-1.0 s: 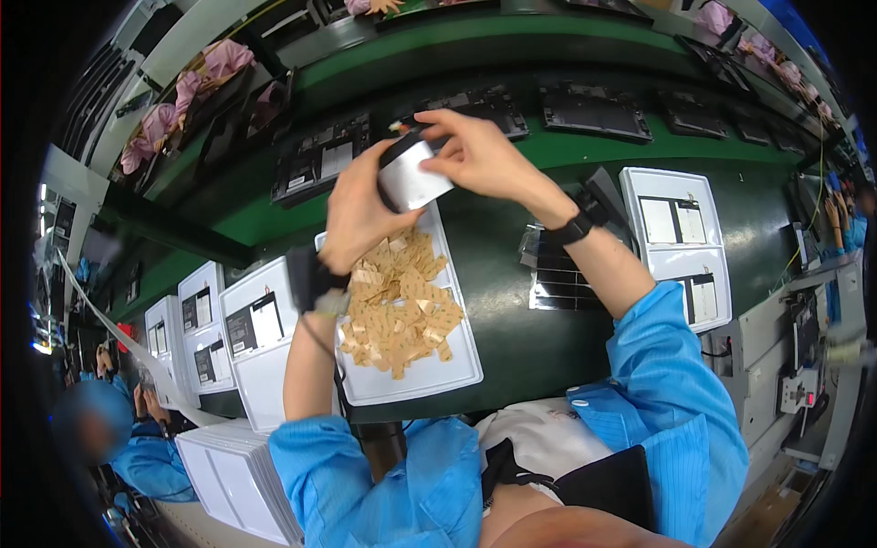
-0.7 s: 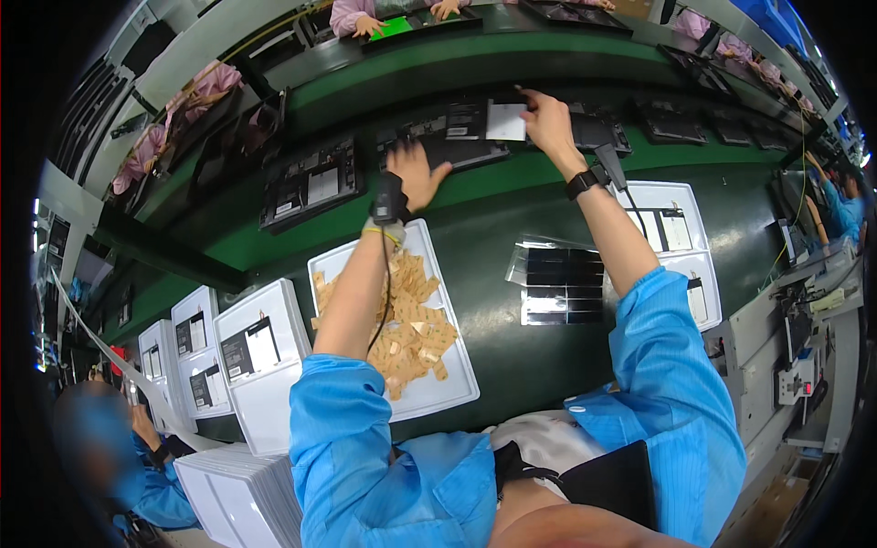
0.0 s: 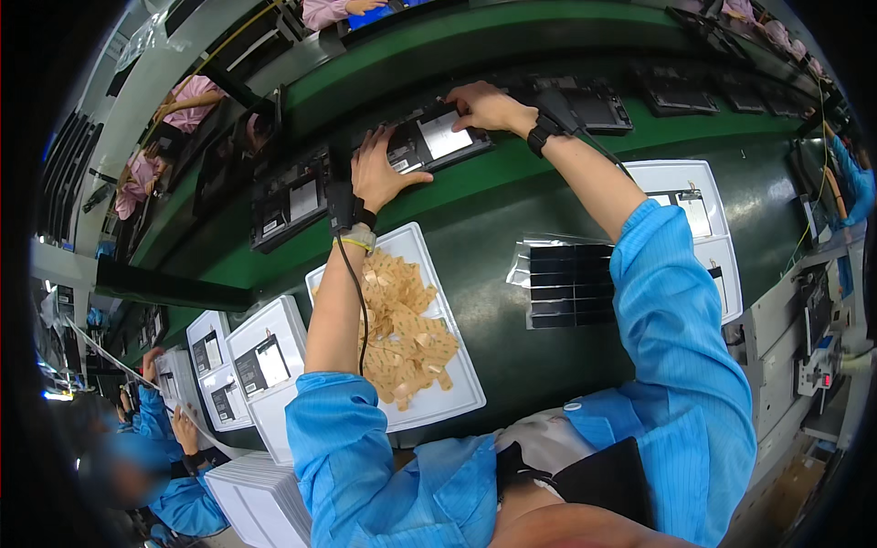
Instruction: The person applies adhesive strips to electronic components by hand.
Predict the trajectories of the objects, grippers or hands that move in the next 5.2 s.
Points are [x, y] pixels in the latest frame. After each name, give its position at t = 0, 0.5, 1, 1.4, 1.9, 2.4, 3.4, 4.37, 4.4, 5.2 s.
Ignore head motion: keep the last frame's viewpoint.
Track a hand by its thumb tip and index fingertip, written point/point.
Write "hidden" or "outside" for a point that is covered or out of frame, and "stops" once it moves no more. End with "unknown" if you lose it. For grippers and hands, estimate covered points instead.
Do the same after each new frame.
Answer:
flat black battery with white label: [430, 140] [422, 148] [412, 153] [394, 162] [337, 206] stops
flat black battery with white label: [260, 366] [260, 366] [260, 366] [260, 366] [260, 366] [246, 345] [333, 287] [316, 312] [316, 315] [260, 343]
left hand: [422, 171]/[390, 126] [415, 181]/[387, 131] [413, 186]/[381, 137] [417, 170]/[384, 142] [289, 309]/[260, 275] [262, 352]/[230, 346] [309, 267]/[295, 251] [316, 285]/[295, 266] [309, 291]/[295, 268] [239, 332]/[243, 301]
right hand: [454, 132]/[449, 105] [445, 140]/[442, 113] [449, 167]/[436, 112] [443, 160]/[436, 128] [407, 213]/[409, 208] [362, 307]/[359, 304] [369, 247]/[357, 236] [361, 300]/[355, 290] [362, 292]/[356, 284] [375, 301]/[364, 294]

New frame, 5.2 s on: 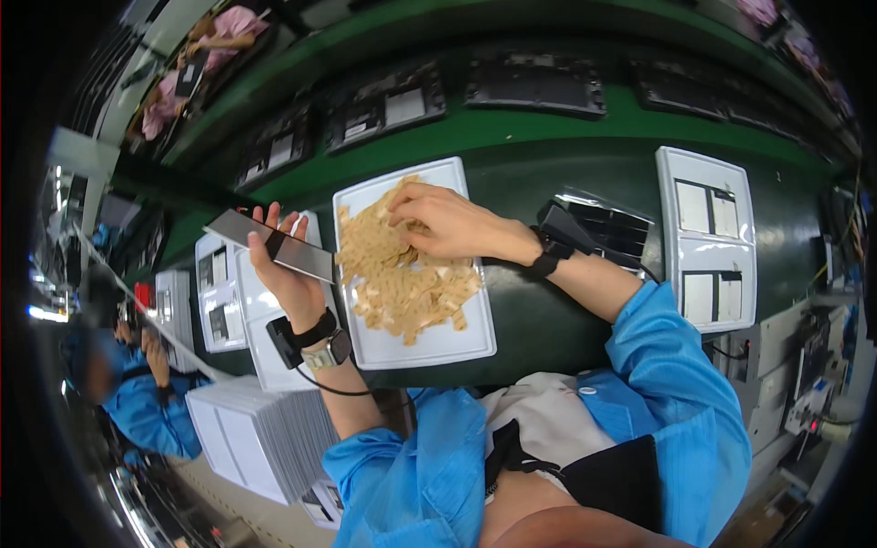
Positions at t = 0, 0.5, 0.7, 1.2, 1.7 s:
flat black battery with white label: [274, 245] [525, 59] [585, 67] [531, 84] [528, 83]
left hand: [253, 236]/[263, 209] [518, 98]/[495, 17] [531, 112]/[501, 73] [502, 87]/[497, 77] [493, 121]/[485, 60]
right hand: [403, 223]/[393, 215] [548, 43]/[538, 16] [618, 66]/[623, 48] [553, 89]/[555, 61] [538, 94]/[542, 65]

